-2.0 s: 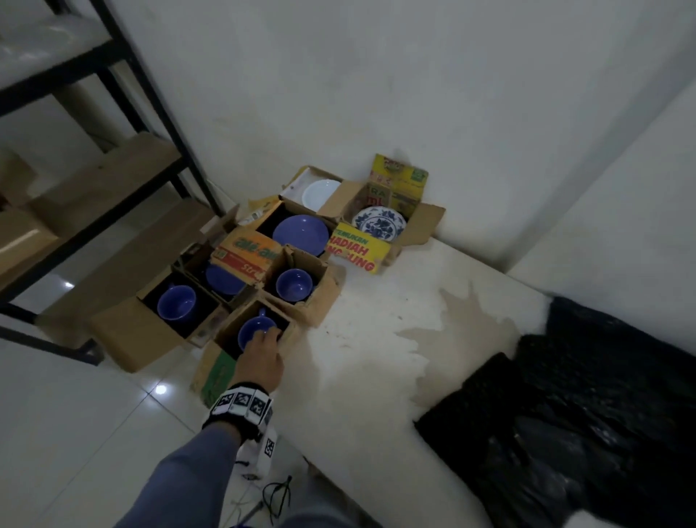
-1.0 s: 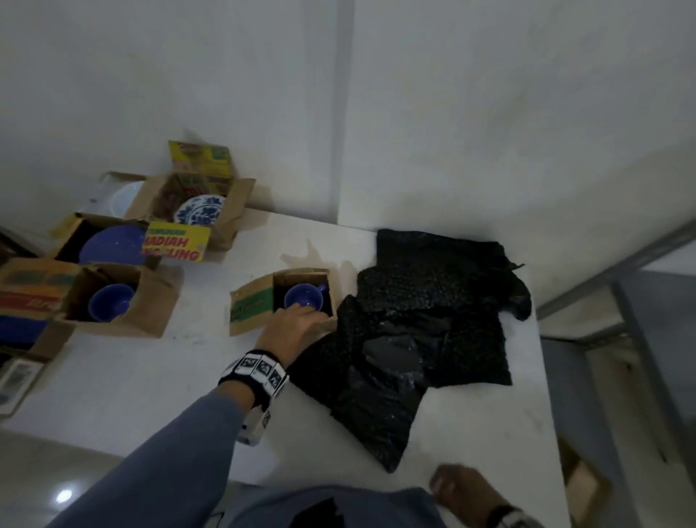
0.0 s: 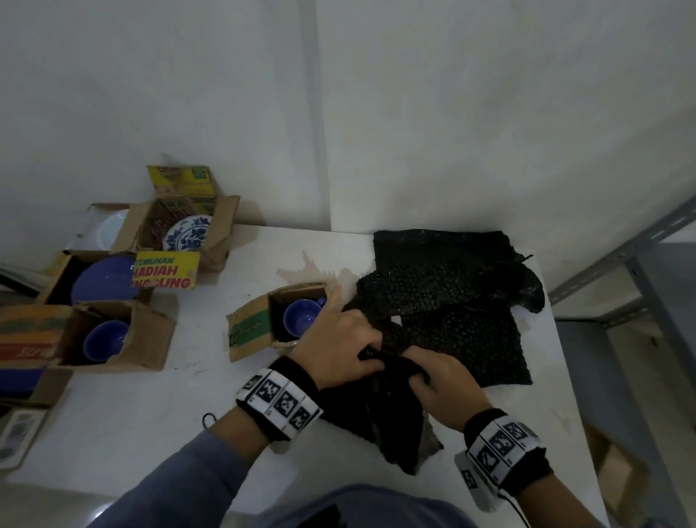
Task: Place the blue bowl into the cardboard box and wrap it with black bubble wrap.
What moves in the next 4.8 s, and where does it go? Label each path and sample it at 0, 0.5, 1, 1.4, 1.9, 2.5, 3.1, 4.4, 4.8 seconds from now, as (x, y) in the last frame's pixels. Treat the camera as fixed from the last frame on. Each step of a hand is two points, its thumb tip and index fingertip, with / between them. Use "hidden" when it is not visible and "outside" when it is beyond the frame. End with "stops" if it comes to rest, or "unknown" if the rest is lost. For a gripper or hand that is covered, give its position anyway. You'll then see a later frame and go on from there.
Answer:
small green-striped cardboard box with blue cup: (282, 319) (282, 319) (282, 319) (284, 323) (286, 324) (286, 325) (291, 298) stops
black bubble wrap sheet: (383, 401) (319, 425) (315, 388) (273, 397) (286, 406) (290, 407) (263, 415) (285, 353) (288, 358)
left hand: (381, 366)/(373, 354) (290, 397)/(285, 383) (283, 367)/(293, 337) (256, 353)/(265, 331) (279, 335)/(263, 342) (275, 332)/(265, 343) (238, 358)/(246, 340) (296, 376)/(293, 345) (270, 374)/(277, 352)
right hand: (411, 375)/(399, 370) (373, 379)/(385, 382) (336, 354)/(325, 318) (291, 367)/(294, 352) (310, 347)/(320, 343) (315, 343)/(318, 336) (298, 380)/(305, 360) (296, 375)/(297, 361) (293, 383)/(303, 382)

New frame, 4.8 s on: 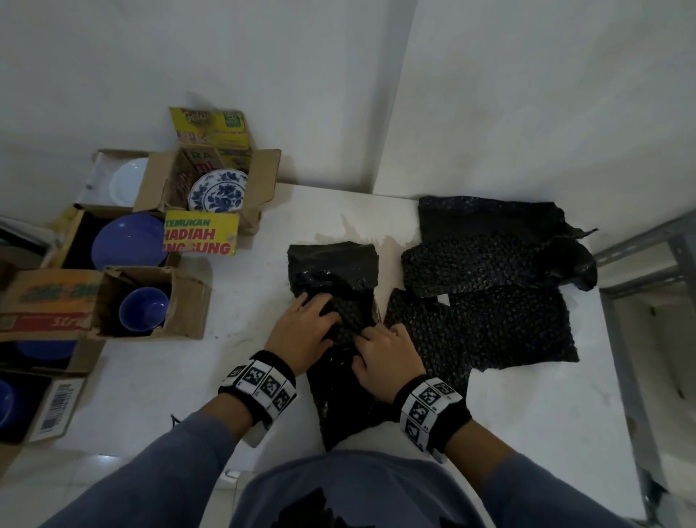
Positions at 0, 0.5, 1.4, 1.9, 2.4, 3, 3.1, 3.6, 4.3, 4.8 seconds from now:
black bubble wrap sheet: (344, 332) (344, 337) (341, 347) (342, 345) (344, 344) (342, 344) (345, 342) (345, 349) (343, 362) (344, 369)
left hand: (326, 349)/(333, 326) (319, 341)/(321, 319) (328, 355)/(333, 315) (330, 346)/(340, 313) (337, 349)/(342, 314) (333, 344)/(340, 312) (333, 347)/(342, 311) (338, 347)/(343, 306) (338, 341)/(341, 309) (335, 342)/(336, 325)
right hand: (355, 360)/(363, 358) (368, 344)/(367, 326) (352, 364)/(357, 324) (349, 350)/(353, 325) (344, 351)/(352, 325) (344, 353)/(353, 327) (345, 350)/(355, 324) (341, 348)/(351, 321) (346, 348)/(356, 333) (344, 348)/(356, 324)

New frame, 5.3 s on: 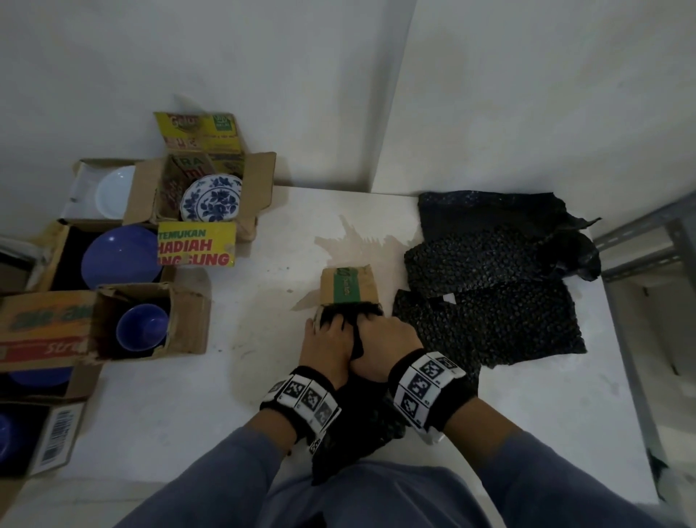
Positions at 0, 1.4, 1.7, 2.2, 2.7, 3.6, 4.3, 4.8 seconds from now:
small green-striped cardboard box with blue cup: (348, 292) (348, 292) (348, 292) (348, 292) (348, 292) (348, 292) (348, 292) (364, 294)
black bubble wrap sheet: (353, 381) (355, 384) (354, 384) (355, 382) (355, 385) (356, 387) (354, 386) (341, 387)
right hand: (354, 353)/(362, 324) (354, 353)/(359, 321) (353, 355)/(359, 318) (352, 351)/(359, 324) (356, 352)/(366, 331) (351, 355)/(362, 335) (354, 361)/(362, 319) (344, 366)/(357, 345)

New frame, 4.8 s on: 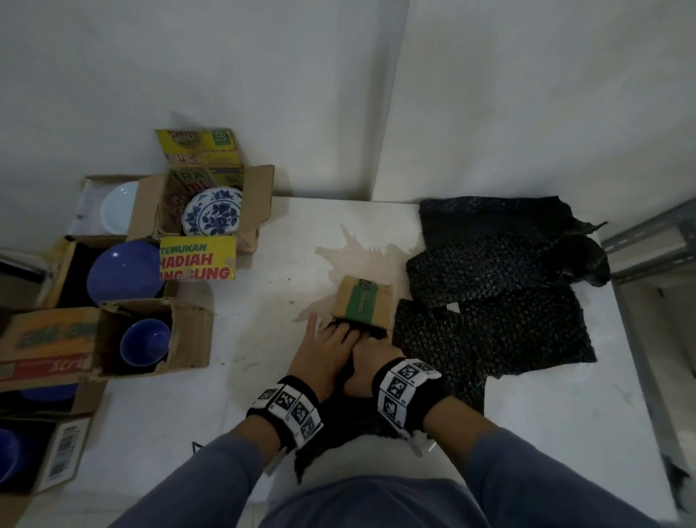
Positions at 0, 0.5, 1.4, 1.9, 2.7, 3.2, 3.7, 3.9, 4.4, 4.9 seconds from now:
small green-striped cardboard box with blue cup: (360, 310) (376, 324) (345, 415) (351, 411) stops
black bubble wrap sheet: (343, 401) (342, 353) (344, 325) (350, 318) (347, 316) (349, 319) (351, 316) (350, 317) (353, 313) (353, 322)
left hand: (344, 371)/(358, 331) (372, 402)/(359, 383) (318, 382)/(329, 369) (340, 367)/(339, 326) (347, 366)/(342, 336) (348, 366)/(338, 330) (347, 357)/(335, 317) (353, 365)/(338, 322) (348, 357)/(339, 324) (342, 362)/(344, 334)
right hand: (345, 379)/(359, 357) (378, 357)/(375, 352) (361, 374)/(365, 364) (350, 368)/(357, 337) (350, 359)/(356, 345) (349, 380)/(353, 328) (352, 377)/(356, 338) (361, 363)/(363, 337) (357, 375)/(359, 341) (352, 373)/(357, 343)

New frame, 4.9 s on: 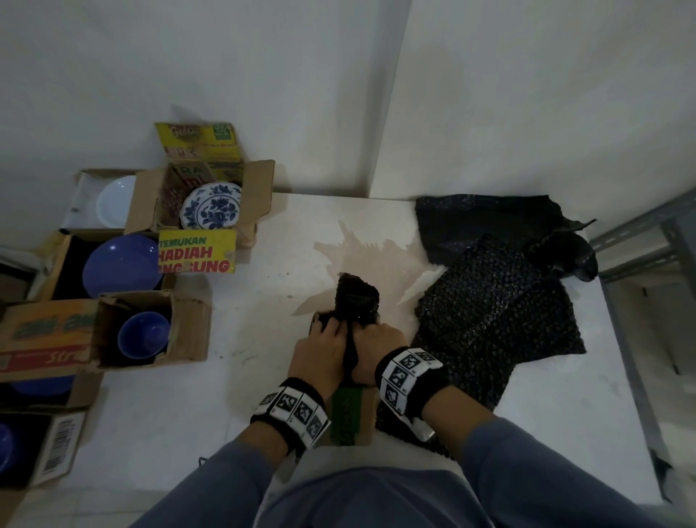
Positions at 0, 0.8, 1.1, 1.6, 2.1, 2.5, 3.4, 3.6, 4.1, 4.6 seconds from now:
small green-striped cardboard box with blue cup: (348, 400) (348, 400) (348, 400) (348, 400) (348, 400) (348, 400) (343, 397) (336, 395) (323, 363) (326, 353)
black bubble wrap sheet: (352, 315) (350, 321) (352, 328) (351, 336) (351, 338) (347, 340) (348, 344) (346, 347) stops
left hand: (341, 354)/(343, 327) (349, 350)/(348, 315) (342, 349)/(346, 320) (348, 344)/(348, 315) (351, 348)/(348, 312) (344, 350)/(343, 318) (334, 363)/(346, 332) (329, 362)/(344, 335) (343, 408)/(344, 392) (308, 372)/(296, 371)
right hand: (352, 364)/(357, 335) (358, 359)/(363, 340) (354, 361)/(357, 330) (360, 353)/(361, 331) (361, 348)/(360, 325) (348, 357)/(349, 318) (356, 370)/(370, 348) (349, 374)/(370, 350) (361, 367)/(375, 366) (371, 349)/(368, 333)

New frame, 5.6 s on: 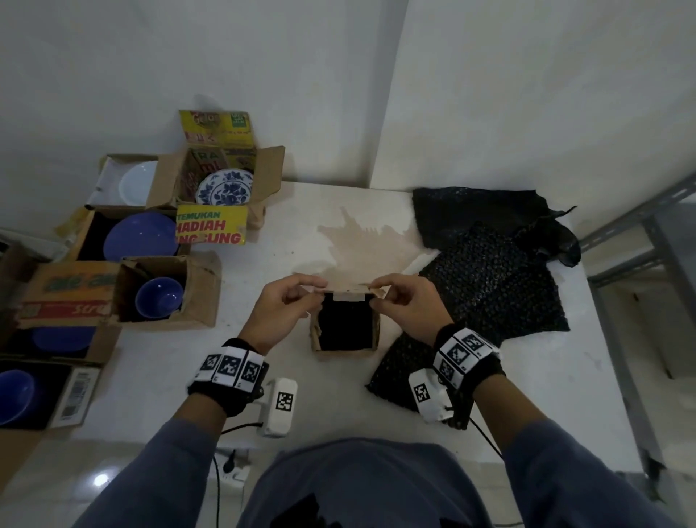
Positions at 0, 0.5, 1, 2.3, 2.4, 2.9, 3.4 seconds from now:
small green-striped cardboard box with blue cup: (346, 321) (345, 318) (342, 322) (342, 322) (343, 322) (344, 313) (354, 248)
left hand: (318, 297)/(324, 286) (342, 339)/(320, 314) (338, 354)/(301, 342) (352, 364)/(309, 311) (357, 362)/(324, 294) (350, 353)/(329, 293) (356, 282)/(343, 231)
right hand: (374, 300)/(372, 291) (369, 338)/(366, 329) (367, 356)/(363, 337) (337, 358)/(350, 320) (338, 359)/(350, 319) (352, 352)/(343, 298) (360, 289)/(354, 239)

